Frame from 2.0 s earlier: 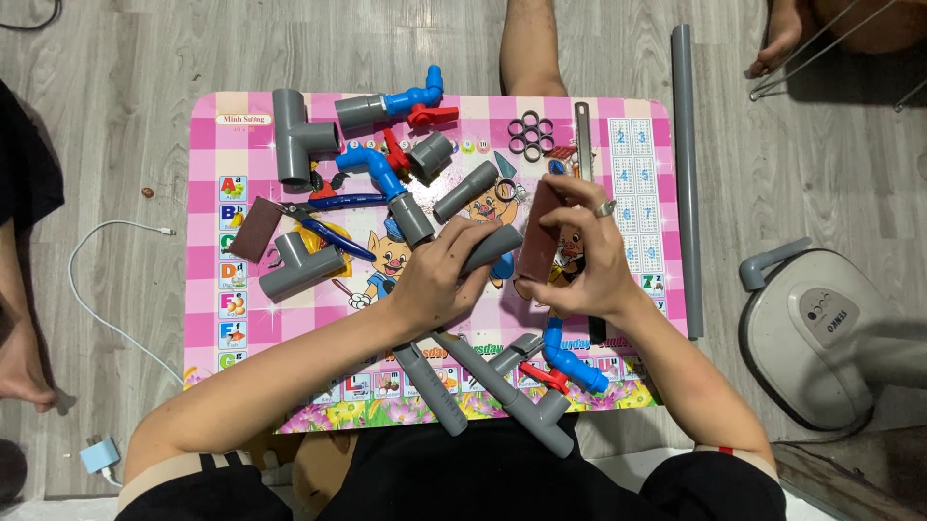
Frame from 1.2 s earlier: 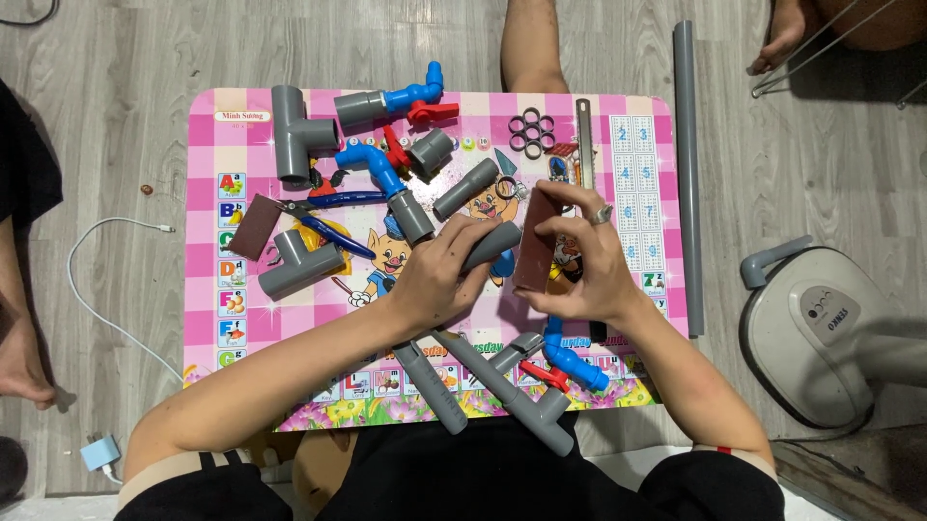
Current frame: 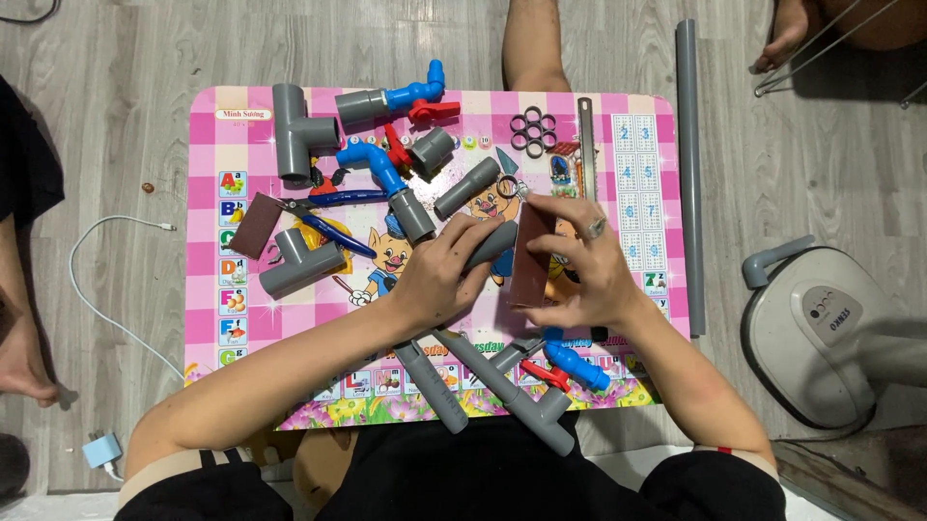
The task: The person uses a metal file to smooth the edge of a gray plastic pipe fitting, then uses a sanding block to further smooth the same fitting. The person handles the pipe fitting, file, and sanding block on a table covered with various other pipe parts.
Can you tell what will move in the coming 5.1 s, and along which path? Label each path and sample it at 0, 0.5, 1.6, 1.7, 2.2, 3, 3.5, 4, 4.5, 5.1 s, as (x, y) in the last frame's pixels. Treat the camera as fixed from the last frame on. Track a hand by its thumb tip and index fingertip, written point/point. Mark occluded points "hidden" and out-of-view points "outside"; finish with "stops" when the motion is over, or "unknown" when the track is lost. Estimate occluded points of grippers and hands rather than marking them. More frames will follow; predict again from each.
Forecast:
brown sanding block: (532, 253) (532, 251) (569, 213) (570, 215) (536, 237) (525, 253) (528, 254) (533, 234) (527, 257) (529, 244)
right hand: (511, 304)/(527, 245) (508, 304)/(525, 240) (536, 253)/(573, 195) (537, 254)/(576, 195) (511, 277)/(530, 223) (502, 306)/(519, 241) (506, 299)/(522, 236) (509, 279)/(534, 219) (511, 310)/(524, 242) (506, 286)/(531, 230)

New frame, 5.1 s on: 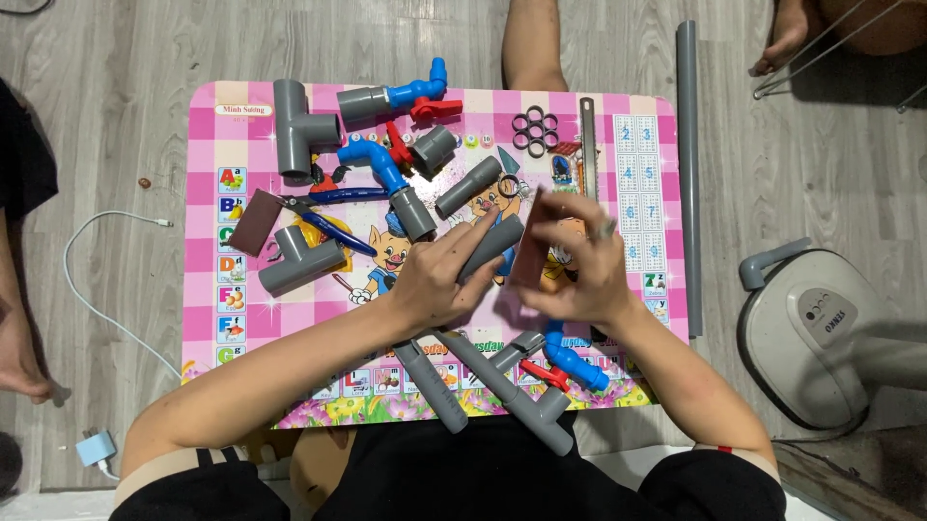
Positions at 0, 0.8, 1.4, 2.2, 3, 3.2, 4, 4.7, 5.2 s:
brown sanding block: (530, 242) (560, 217) (537, 228) (514, 264) (528, 237) (514, 274) (511, 272) (505, 283) (546, 243)
left hand: (500, 257)/(505, 207) (503, 261)/(510, 209) (498, 252)/(506, 211) (498, 252)/(503, 205) (501, 254)/(506, 210) (499, 256)/(507, 211) (491, 255)/(504, 208) (477, 251)/(498, 211) (483, 256)/(494, 208)
right hand: (506, 284)/(532, 228) (529, 253)/(566, 200) (512, 267)/(543, 209) (497, 315)/(515, 249) (499, 283)/(529, 224) (499, 319)/(515, 255) (498, 313)/(515, 249) (497, 329)/(504, 265) (516, 284)/(550, 232)

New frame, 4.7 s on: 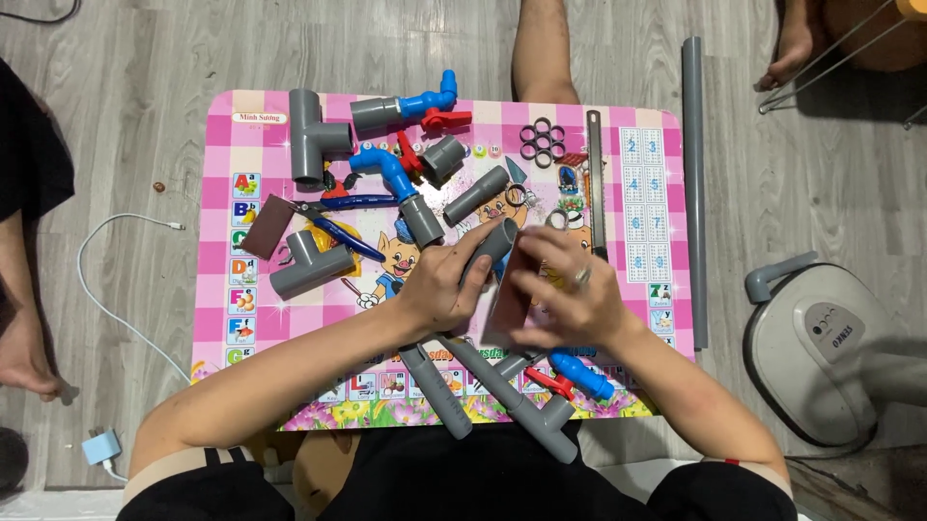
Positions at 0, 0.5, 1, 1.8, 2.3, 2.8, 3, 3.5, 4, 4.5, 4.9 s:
brown sanding block: (510, 289) (550, 251) (516, 287) (516, 282) (516, 288) (511, 292) (511, 291) (512, 288) (512, 288) (505, 300) (518, 277)
right hand: (502, 335)/(509, 272) (520, 290)/(554, 241) (506, 330)/(515, 276) (507, 325)/(516, 264) (511, 332)/(510, 266) (513, 338)/(505, 277) (508, 345)/(503, 278) (499, 330)/(502, 279) (508, 332)/(507, 274) (502, 343)/(497, 285) (507, 322)/(512, 255)

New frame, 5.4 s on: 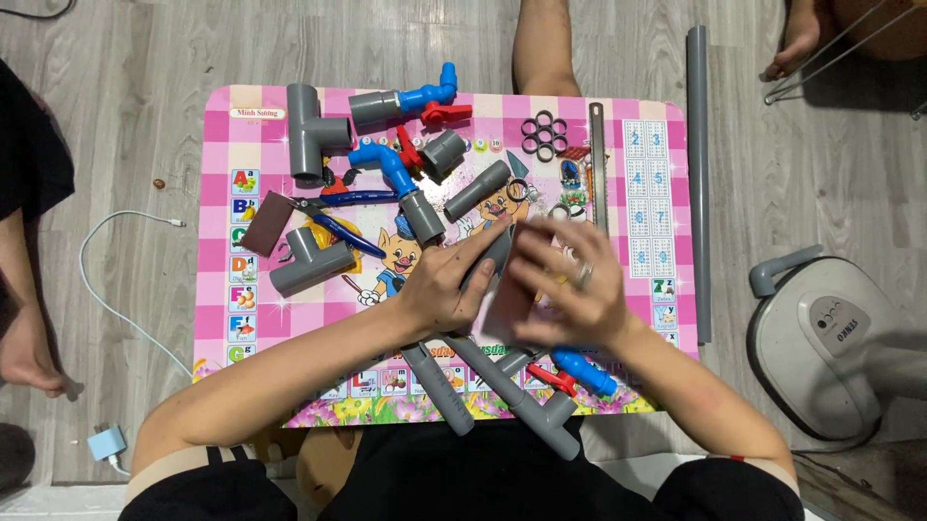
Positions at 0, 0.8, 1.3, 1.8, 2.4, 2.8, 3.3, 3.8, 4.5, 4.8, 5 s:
brown sanding block: (516, 281) (512, 283) (513, 279) (513, 280) (517, 272) (514, 278) (515, 277) (575, 209) (536, 234) (544, 222) (517, 264)
left hand: (486, 264)/(512, 221) (488, 265)/(517, 223) (487, 265)/(517, 227) (488, 266)/(514, 227) (488, 263)/(515, 223) (487, 262)/(515, 223) (487, 263)/(516, 224) (515, 269)/(515, 226) (500, 258)/(511, 212) stops
right hand: (504, 326)/(504, 262) (504, 327)/(506, 278) (504, 332)/(502, 276) (507, 329)/(504, 279) (513, 317)/(510, 261) (508, 323)/(505, 264) (504, 324)/(509, 263) (550, 246)/(584, 205) (523, 267)/(525, 232) (524, 269)/(527, 223) (513, 300)/(508, 254)

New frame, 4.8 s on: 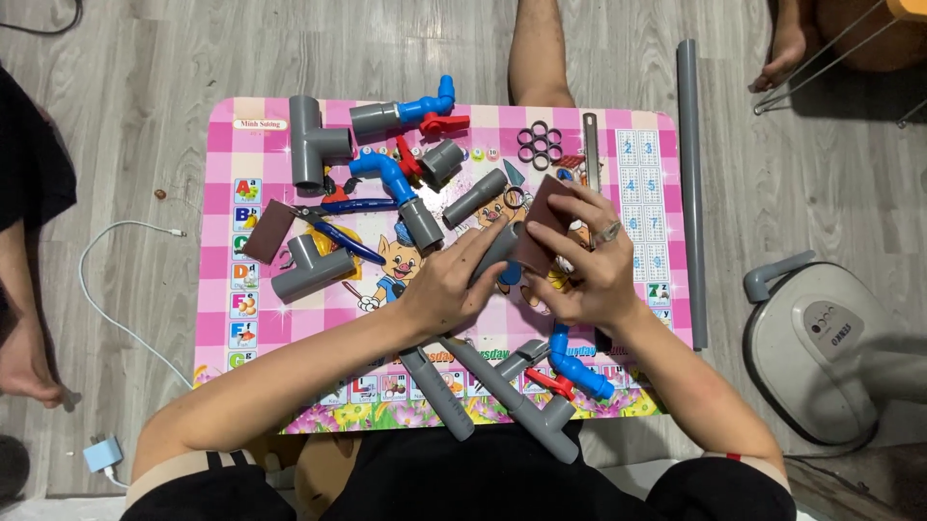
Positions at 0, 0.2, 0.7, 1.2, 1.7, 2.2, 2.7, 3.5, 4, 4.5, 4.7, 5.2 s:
brown sanding block: (542, 226) (516, 266) (551, 226) (507, 291) (567, 207) (533, 239) (513, 270) (560, 223) (545, 231) (526, 259) (518, 273) (572, 213)
right hand: (523, 271)/(525, 226) (512, 302)/(507, 257) (526, 275)/(537, 212) (500, 317)/(492, 283) (547, 242)/(557, 192) (519, 284)/(520, 233) (503, 309)/(496, 270) (537, 267)/(556, 204) (524, 281)/(528, 225) (520, 313)/(512, 256) (505, 316)/(499, 273) (548, 254)/(561, 203)

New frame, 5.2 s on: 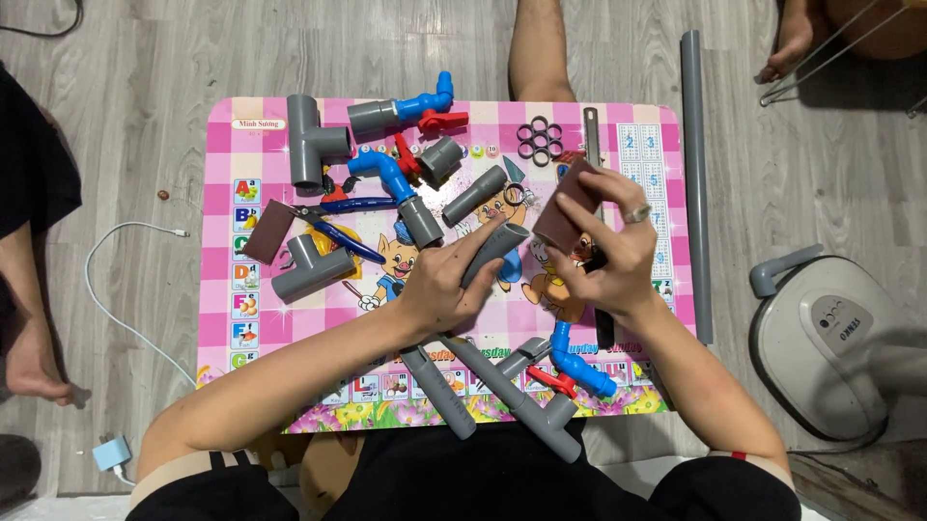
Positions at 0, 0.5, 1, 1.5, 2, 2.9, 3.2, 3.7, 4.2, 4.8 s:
brown sanding block: (566, 207) (529, 263) (551, 231) (540, 261) (565, 224) (555, 224) (570, 215) (534, 239) (514, 276) (568, 217)
right hand: (543, 248)/(555, 196) (517, 323)/(512, 257) (529, 284)/(533, 224) (547, 320)/(518, 257) (538, 271)/(555, 204) (532, 272)/(551, 213) (551, 261)/(585, 218) (515, 284)/(530, 238) (510, 311)/(514, 276) (543, 259)/(572, 209)

